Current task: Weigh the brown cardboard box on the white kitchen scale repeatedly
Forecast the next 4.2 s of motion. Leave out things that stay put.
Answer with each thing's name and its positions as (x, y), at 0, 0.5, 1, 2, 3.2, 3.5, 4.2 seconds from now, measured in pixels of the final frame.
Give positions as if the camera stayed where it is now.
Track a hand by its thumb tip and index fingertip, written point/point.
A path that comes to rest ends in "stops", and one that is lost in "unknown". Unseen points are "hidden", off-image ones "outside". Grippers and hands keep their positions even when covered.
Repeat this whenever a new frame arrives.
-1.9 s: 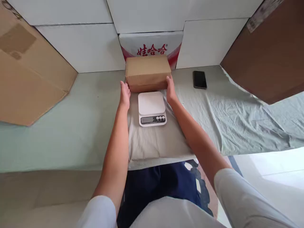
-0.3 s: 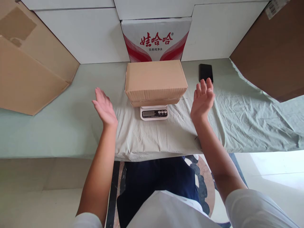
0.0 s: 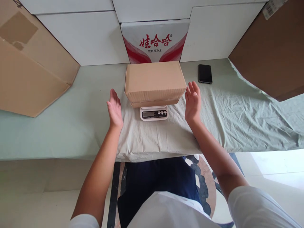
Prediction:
left hand: (105, 102)/(113, 88) (113, 102)/(122, 90) (120, 105)/(134, 94) (118, 104)/(130, 93) (112, 103)/(122, 88) (113, 103)/(124, 89) (115, 104)/(126, 89)
right hand: (194, 92)/(192, 80) (188, 94)/(184, 83) (181, 99)/(177, 87) (182, 97)/(179, 85) (188, 93)/(183, 84) (186, 94)/(183, 84) (184, 95)/(182, 84)

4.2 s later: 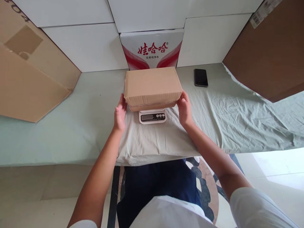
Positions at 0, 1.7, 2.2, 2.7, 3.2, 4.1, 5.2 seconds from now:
brown cardboard box: (152, 89) (149, 73) (150, 74) (150, 74) (150, 74) (152, 86) (154, 88)
left hand: (115, 108)/(125, 94) (123, 79)/(134, 75) unknown
right hand: (181, 99)/(178, 88) (167, 79)/(167, 69) (173, 77)/(174, 71) (170, 77)/(167, 71) (166, 78)/(166, 70) (176, 102)/(176, 86) (175, 104)/(177, 88)

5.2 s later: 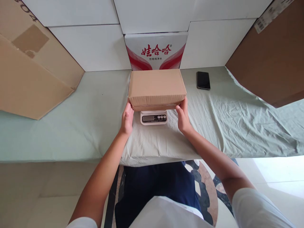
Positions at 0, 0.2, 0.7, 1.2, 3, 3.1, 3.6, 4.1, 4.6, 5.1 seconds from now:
brown cardboard box: (157, 90) (157, 90) (157, 90) (157, 90) (155, 75) (154, 76) stops
left hand: (125, 112)/(136, 95) (126, 112)/(137, 95) (119, 111)/(126, 92) (118, 110)/(125, 93) (128, 82)/(141, 76) (126, 82)/(139, 77) (115, 82)/(127, 79) (123, 82)/(134, 77) (122, 82)/(132, 78) (125, 82)/(137, 78)
right hand: (177, 106)/(179, 90) (176, 105)/(179, 90) (187, 101)/(190, 88) (186, 100)/(186, 89) (168, 81)/(171, 75) stops

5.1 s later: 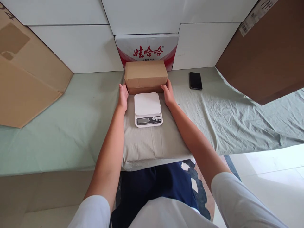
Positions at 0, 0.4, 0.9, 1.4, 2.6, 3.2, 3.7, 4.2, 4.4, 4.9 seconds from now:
brown cardboard box: (146, 77) (146, 77) (146, 77) (146, 77) (146, 85) (147, 92) stops
left hand: (118, 84)/(130, 79) (117, 84)/(129, 79) (118, 83)/(130, 78) (117, 84)/(130, 79) (110, 110)/(124, 94) (115, 118)/(126, 101) (114, 117)/(126, 101) (102, 116)/(115, 98) stops

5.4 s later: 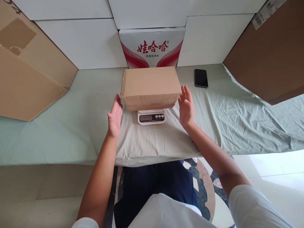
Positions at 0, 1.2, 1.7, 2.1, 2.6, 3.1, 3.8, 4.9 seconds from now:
brown cardboard box: (151, 89) (150, 67) (149, 71) (147, 73) (147, 73) (147, 73) (146, 69) (151, 89)
left hand: (106, 113)/(119, 95) (112, 88)/(131, 75) (119, 78)/(133, 73) (109, 78)/(125, 73) (97, 81)/(113, 76) (115, 78)/(129, 75) (115, 75)/(129, 73) (117, 115)/(130, 98)
right hand: (184, 99)/(184, 86) (174, 83)/(173, 66) (166, 77)/(165, 70) (170, 76)/(169, 70) (181, 73)/(181, 69) (166, 77)/(165, 71) (162, 75)/(164, 66) (170, 108)/(172, 89)

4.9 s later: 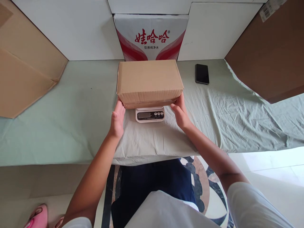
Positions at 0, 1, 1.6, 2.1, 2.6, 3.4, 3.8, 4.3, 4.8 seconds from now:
brown cardboard box: (150, 84) (150, 84) (150, 84) (150, 84) (150, 83) (147, 65) stops
left hand: (112, 112)/(126, 93) (102, 111)/(115, 90) (98, 108)/(112, 89) (103, 111)/(117, 90) (112, 109)/(127, 90) (114, 67)/(127, 65) (95, 71)/(111, 67) (111, 70)/(122, 67) (115, 69)/(126, 66)
right hand: (171, 105)/(173, 85) (182, 99)/(189, 80) (189, 95)/(193, 79) (185, 97)/(183, 82) (176, 99)/(175, 81) (169, 69)/(167, 58) (178, 66)/(174, 63) (167, 70)/(165, 64) (167, 71)/(163, 63)

